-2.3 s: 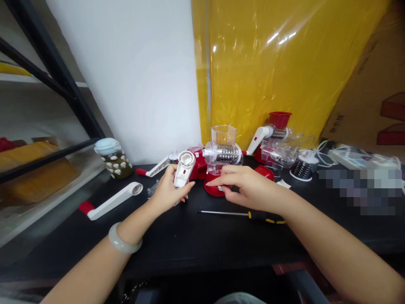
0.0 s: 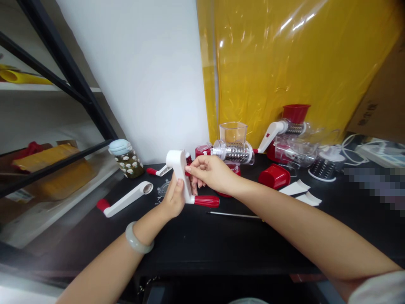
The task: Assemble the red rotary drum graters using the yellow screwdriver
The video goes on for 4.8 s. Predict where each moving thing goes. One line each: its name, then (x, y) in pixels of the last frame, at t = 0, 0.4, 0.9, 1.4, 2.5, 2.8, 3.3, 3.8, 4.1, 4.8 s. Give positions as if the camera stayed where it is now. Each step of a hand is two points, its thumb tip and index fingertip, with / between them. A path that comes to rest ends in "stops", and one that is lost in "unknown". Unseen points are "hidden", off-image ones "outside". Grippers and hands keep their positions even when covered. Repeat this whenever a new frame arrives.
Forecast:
white crank handle with red grip: (182, 177) (182, 177) (185, 181) (190, 182) (187, 188) (197, 191) (199, 191) (198, 192) (199, 194) (201, 199)
left hand: (179, 177)/(189, 177) (179, 177)/(190, 178) (180, 176)/(198, 194) (189, 183)/(197, 190) (197, 188)/(199, 183) (202, 194)/(204, 189) (202, 194)/(203, 181) (202, 195)/(204, 180) (203, 196)/(205, 182) (203, 201)/(205, 185)
right hand: (184, 169)/(190, 173) (189, 177)/(189, 171) (192, 177)/(196, 177) (193, 182)/(195, 157) (210, 183)/(197, 177) (267, 187)/(258, 175) (272, 195)/(265, 197) (245, 186)/(247, 182) (244, 186)/(245, 180) (247, 185)/(246, 183)

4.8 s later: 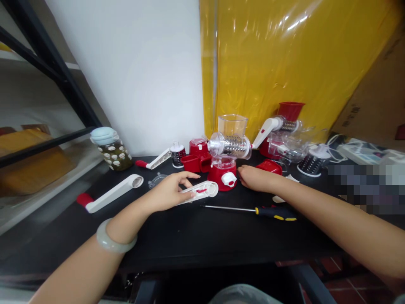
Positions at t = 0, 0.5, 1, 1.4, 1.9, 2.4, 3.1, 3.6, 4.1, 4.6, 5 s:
white crank handle with red grip: (196, 193) (196, 199) (192, 202) (196, 189) (202, 164) (199, 165) (205, 175) stops
left hand: (198, 195)/(201, 179) (193, 199)/(194, 184) (188, 200)/(194, 189) (193, 178)/(200, 169) (199, 166)/(197, 155) (201, 172)/(200, 164) (208, 179)/(206, 173) stops
right hand: (241, 179)/(240, 178) (250, 190)/(241, 194) (194, 208)/(192, 198) (196, 192)/(204, 191) (203, 176)/(206, 177) (221, 167)/(207, 162) (210, 174)/(209, 174) (210, 174)/(208, 172) (207, 176)/(207, 178) (207, 175)/(208, 175) (207, 175)/(207, 175)

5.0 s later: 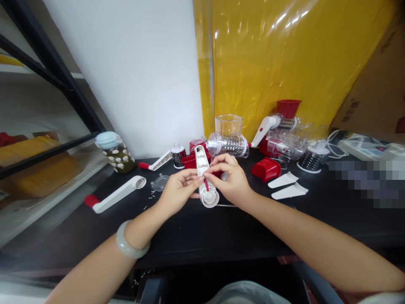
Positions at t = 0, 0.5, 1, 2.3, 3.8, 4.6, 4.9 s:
white crank handle with red grip: (205, 176) (204, 176) (202, 174) (181, 158) (169, 158) (177, 162) (179, 164)
white tapered handle cover plate: (290, 192) (290, 192) (290, 192) (290, 192) (285, 195) (280, 191) (282, 183)
left hand: (207, 179)/(205, 174) (207, 180)/(206, 175) (203, 177)/(203, 172) (183, 159)/(180, 158) (179, 160)/(168, 152) (184, 164)/(175, 150) (187, 168)/(180, 152)
right hand: (205, 174)/(205, 174) (206, 173)/(206, 174) (205, 176)/(201, 174) (210, 179)/(201, 169) (288, 190)/(276, 191) (292, 193)/(286, 193) (293, 191)/(287, 189)

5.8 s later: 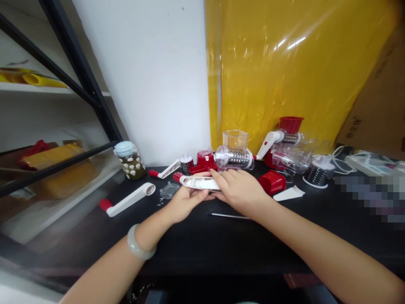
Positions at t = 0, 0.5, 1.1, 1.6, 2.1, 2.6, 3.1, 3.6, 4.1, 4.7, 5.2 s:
white crank handle with red grip: (199, 182) (203, 201) (208, 181) (208, 182) (206, 183) (209, 185) stops
white tapered handle cover plate: (208, 184) (218, 194) (227, 167) (232, 170) (221, 193) stops
left hand: (209, 193)/(212, 177) (213, 203)/(221, 187) (219, 185)/(214, 183) (219, 187)/(214, 175) (216, 200)/(213, 175) (221, 206)/(219, 178) (222, 204)/(220, 180) (222, 204)/(218, 181) (222, 205)/(219, 183) (222, 205)/(219, 184) (220, 202)/(217, 179)
right hand: (213, 195)/(212, 172) (223, 188)/(212, 182) (227, 181)/(233, 163) (229, 166)/(226, 177) (212, 196)/(216, 201) (214, 193)/(222, 205) (214, 192)/(224, 204) (214, 193)/(223, 205) (214, 193)/(223, 205) (212, 195)/(218, 202) (212, 196)/(220, 197)

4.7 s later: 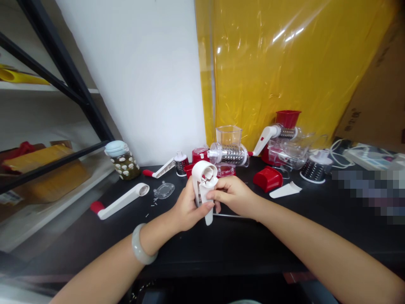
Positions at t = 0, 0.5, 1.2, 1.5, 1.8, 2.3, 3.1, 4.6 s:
left hand: (213, 205)/(210, 183) (211, 202)/(208, 178) (214, 201)/(211, 183) (215, 202)/(213, 184) (215, 196)/(212, 181) (216, 199)/(213, 175) (216, 199)/(213, 178) (215, 200)/(213, 179)
right hand: (202, 196)/(210, 202) (202, 197)/(212, 197) (209, 190)/(217, 199) (207, 192)/(215, 196) (212, 181)/(220, 177) (217, 183)/(213, 181) (218, 184)/(214, 181) (221, 185)/(212, 186)

